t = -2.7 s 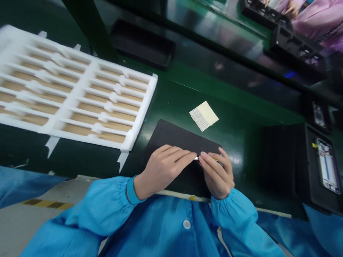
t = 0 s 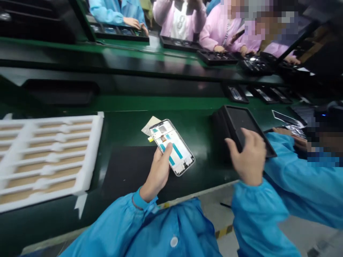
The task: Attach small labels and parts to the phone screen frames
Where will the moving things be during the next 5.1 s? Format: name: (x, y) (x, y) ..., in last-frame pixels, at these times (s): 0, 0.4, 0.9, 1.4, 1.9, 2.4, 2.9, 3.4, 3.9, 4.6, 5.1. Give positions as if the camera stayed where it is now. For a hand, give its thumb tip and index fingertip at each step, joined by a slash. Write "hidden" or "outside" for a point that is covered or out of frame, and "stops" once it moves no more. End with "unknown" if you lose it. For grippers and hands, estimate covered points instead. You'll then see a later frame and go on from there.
phone screen frame with blue strips: (172, 147) (159, 160) (147, 155) (146, 155) (149, 156) (140, 160) (146, 159) (152, 158) (148, 160) (142, 158) (141, 159)
black plastic tray: (248, 131) (184, 92) (119, 99) stops
yellow barcode label sheet: (151, 126) (151, 126) (152, 130) (152, 131) (152, 131) (155, 132) stops
left hand: (172, 142)/(173, 139) (169, 157)/(165, 162) (158, 152)/(158, 153) (154, 150)/(154, 151) (156, 154)/(159, 147) (146, 163)/(146, 165) (149, 161)/(154, 159) (153, 160)/(156, 158) (149, 166)/(158, 160) (150, 148)/(154, 148) (151, 149)/(154, 149)
right hand: (228, 143)/(241, 132) (193, 112)/(196, 110) (143, 121)/(142, 121) (151, 125)/(150, 129) (158, 110)/(159, 113) (159, 149)/(155, 146) (157, 158)/(154, 156) (167, 157)/(164, 155) (169, 160)/(159, 158) (146, 129)/(146, 132) (148, 128)/(146, 131)

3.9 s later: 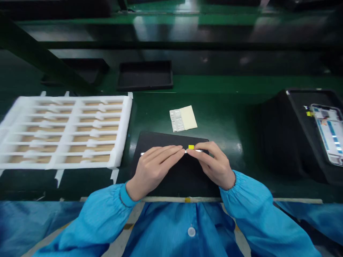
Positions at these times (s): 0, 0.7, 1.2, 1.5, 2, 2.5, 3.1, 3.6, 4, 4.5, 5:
phone screen frame with blue strips: (174, 152) (170, 148) (170, 148) (170, 148) (169, 148) (169, 148) (167, 152) (159, 166) (159, 168) (159, 168) (161, 173)
left hand: (175, 159)/(185, 154) (176, 136)/(180, 137) (176, 137)/(180, 137) (176, 137)/(180, 137) (176, 136)/(180, 137) (176, 137)/(179, 138) (170, 145)/(178, 142) (161, 167)/(163, 162) (158, 171)/(164, 167) (157, 174)/(163, 170) (156, 179)/(163, 174)
right hand: (199, 157)/(188, 154) (173, 113)/(172, 117) (174, 112)/(172, 116) (179, 101)/(177, 105) (176, 111)/(174, 114) (182, 104)/(181, 106) (182, 122)/(187, 118) (171, 167)/(163, 166) (173, 169)/(167, 170) (176, 178)/(167, 171) (174, 173)/(167, 175)

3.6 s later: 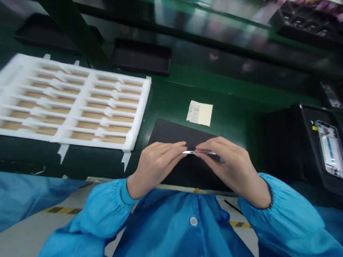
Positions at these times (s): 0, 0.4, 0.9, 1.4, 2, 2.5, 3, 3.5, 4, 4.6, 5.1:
phone screen frame with blue strips: (185, 152) (184, 154) (183, 155) (186, 159) (184, 159) (184, 158) (183, 158) (183, 156) (188, 155) (201, 176) (195, 180)
left hand: (183, 154)/(187, 149) (182, 157)/(190, 154) (182, 160)/(188, 156) (181, 164)/(188, 160) (182, 162)/(189, 159) (181, 161)/(188, 158) (181, 161)/(188, 158) (181, 160)/(188, 158) (180, 156)/(190, 152) (183, 156)/(183, 152) (188, 166)/(190, 169)
right hand: (200, 154)/(193, 152) (199, 156)/(191, 157) (197, 166)/(192, 158) (196, 161)/(192, 162) (198, 162)/(192, 162) (195, 163)/(189, 162) (196, 161)/(189, 159) (194, 165)/(186, 160) (204, 161)/(201, 155) (199, 155)/(198, 157) (186, 154)/(187, 159)

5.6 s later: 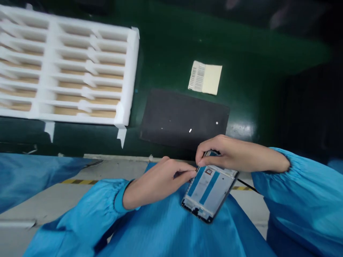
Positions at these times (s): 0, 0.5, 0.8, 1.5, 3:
phone screen frame with blue strips: (210, 187) (224, 206) (225, 211) (225, 185) (170, 124)
left hand: (198, 171)/(196, 183) (208, 187)/(202, 199) (204, 194)/(200, 201) (213, 181)/(216, 168) (171, 127)/(173, 122)
right hand: (199, 164)/(198, 169) (211, 179)/(209, 186) (211, 183)/(211, 192) (234, 173)/(225, 173) (184, 122)/(179, 121)

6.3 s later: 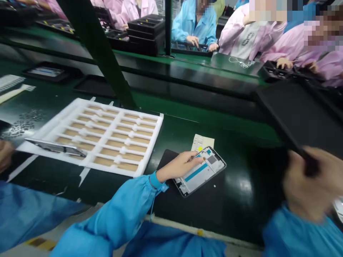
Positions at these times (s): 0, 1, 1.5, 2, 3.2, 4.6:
phone screen frame with blue strips: (199, 171) (193, 175) (193, 176) (193, 176) (203, 181) (201, 185)
left hand: (204, 157)/(201, 165) (203, 166)/(196, 168) (204, 167)/(196, 169) (204, 167)/(196, 169) (206, 182)/(211, 179) (199, 188)/(206, 185)

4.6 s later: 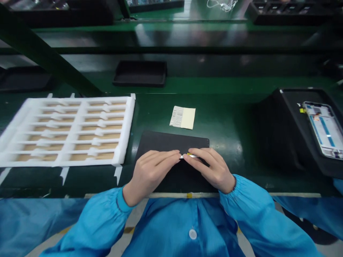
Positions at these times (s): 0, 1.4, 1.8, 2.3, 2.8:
phone screen frame with blue strips: (176, 156) (167, 141) (168, 141) (161, 151) (160, 150)
left hand: (175, 160)/(180, 156) (176, 129)/(177, 133) (173, 131)/(176, 132) (164, 153)/(168, 148) (163, 152)/(166, 149)
right hand: (195, 160)/(185, 156) (177, 106)/(174, 107) (187, 101)/(191, 101) (176, 149)/(171, 150) (170, 152)/(166, 152)

